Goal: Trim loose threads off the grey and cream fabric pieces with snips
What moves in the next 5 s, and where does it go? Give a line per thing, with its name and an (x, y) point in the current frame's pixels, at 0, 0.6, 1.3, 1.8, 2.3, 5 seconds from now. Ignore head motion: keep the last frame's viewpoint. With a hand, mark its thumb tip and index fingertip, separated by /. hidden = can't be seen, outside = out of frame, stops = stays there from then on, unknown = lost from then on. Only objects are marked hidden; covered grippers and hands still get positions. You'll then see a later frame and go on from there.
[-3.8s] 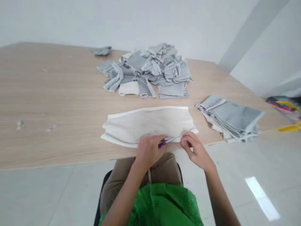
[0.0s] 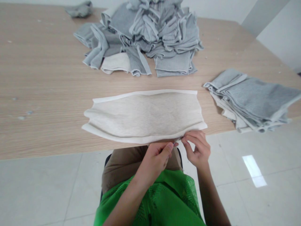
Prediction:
cream fabric piece: (147, 116) (147, 116) (147, 117) (147, 117) (147, 117) (150, 121)
purple thread snips: (175, 142) (175, 143) (179, 142) (179, 142) (178, 142) (77, 188)
left hand: (176, 142)/(171, 157) (176, 144)/(172, 157) (180, 142)/(173, 158) (181, 142)/(173, 158) (179, 141)/(173, 157) (84, 188)/(101, 171)
right hand: (185, 141)/(182, 141) (186, 143)/(184, 144) (186, 144)/(183, 144) (186, 144)/(183, 144) (187, 146)/(186, 146) (202, 120)/(199, 117)

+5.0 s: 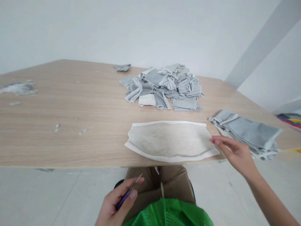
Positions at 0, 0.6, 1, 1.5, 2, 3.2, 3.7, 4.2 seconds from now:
purple thread snips: (128, 192) (111, 190) (116, 153) (138, 113) (134, 113) hidden hidden hidden
left hand: (138, 190)/(140, 182) (122, 187)/(125, 186) (111, 153)/(124, 152) (138, 112)/(142, 117) (132, 110)/(140, 116) (137, 115)/(142, 120) unknown
right hand: (216, 143)/(212, 141) (189, 154)/(184, 150) (174, 143)/(169, 140) (148, 135)/(143, 135) (146, 132)/(145, 136) (105, 106)/(105, 109) (82, 124)/(75, 129) (99, 111)/(89, 112)

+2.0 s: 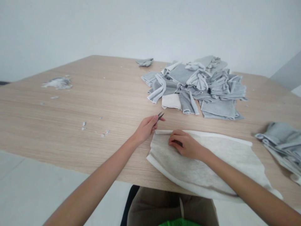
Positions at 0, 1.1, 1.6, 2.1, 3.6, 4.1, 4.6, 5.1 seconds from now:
cream fabric piece: (207, 165) (207, 165) (207, 165) (207, 165) (191, 154) (189, 154) (188, 155) (186, 154)
left hand: (159, 115)/(165, 121) (163, 121)/(167, 126) unknown
right hand: (171, 143)/(170, 147) (131, 111)/(131, 114) (107, 125)/(100, 130) (124, 116)/(114, 117) (273, 190)/(266, 179) (274, 191)/(266, 179) (277, 180)/(273, 174) (255, 159)/(251, 163)

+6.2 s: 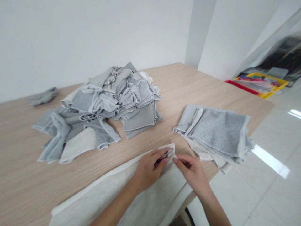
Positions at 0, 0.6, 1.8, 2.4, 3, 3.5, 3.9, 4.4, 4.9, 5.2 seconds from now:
cream fabric piece: (134, 198) (136, 204) (131, 217) (132, 209) outside outside outside outside outside outside
purple thread snips: (162, 158) (164, 163) (163, 161) (150, 156) (174, 208) outside outside outside (86, 204) (112, 183)
left hand: (167, 160)/(170, 149) (169, 164)/(172, 153) (168, 163)/(171, 156) (164, 170)/(166, 150) (176, 211)/(169, 187) (143, 218)/outside outside/(103, 222) outside (85, 217)/(101, 176) (115, 184)/(127, 168)
right hand: (173, 160)/(169, 160) (174, 162)/(170, 164) (176, 163)/(172, 164) (178, 163)/(171, 165) (182, 192)/(171, 173) (171, 172)/(175, 151) (151, 176)/(150, 173) (117, 191)/(123, 185) (122, 193)/(125, 188) (123, 192)/(129, 189)

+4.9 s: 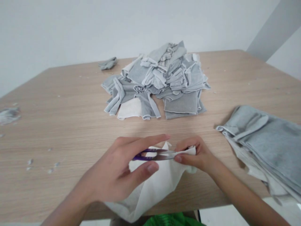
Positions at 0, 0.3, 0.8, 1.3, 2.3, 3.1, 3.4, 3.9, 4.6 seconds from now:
cream fabric piece: (150, 185) (152, 177) (153, 175) (153, 177) (153, 178) (152, 180) stops
purple thread snips: (154, 155) (164, 149) (164, 153) (164, 156) (164, 154) (160, 155) (163, 156) (165, 156) (162, 156)
left hand: (154, 165)/(166, 140) (167, 151)/(178, 142) (167, 157)/(175, 146) (168, 160)/(174, 150) (169, 158)/(172, 152) (165, 158)/(167, 151) (167, 161)/(168, 152) stops

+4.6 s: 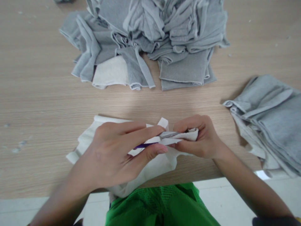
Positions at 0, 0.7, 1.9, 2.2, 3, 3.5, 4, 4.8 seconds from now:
cream fabric piece: (143, 169) (144, 170) (147, 171) (147, 172) (149, 172) (148, 170) stops
purple thread snips: (155, 140) (158, 139) (162, 139) stops
left hand: (165, 150)/(165, 135) (165, 147)/(166, 133) (169, 145)/(168, 133) stops
right hand: (168, 147)/(166, 144) (167, 147)/(164, 143) (167, 148)/(161, 141) (166, 150)/(163, 143) (164, 150)/(159, 142) (164, 155)/(160, 145) (163, 153)/(161, 145) (163, 150)/(161, 143)

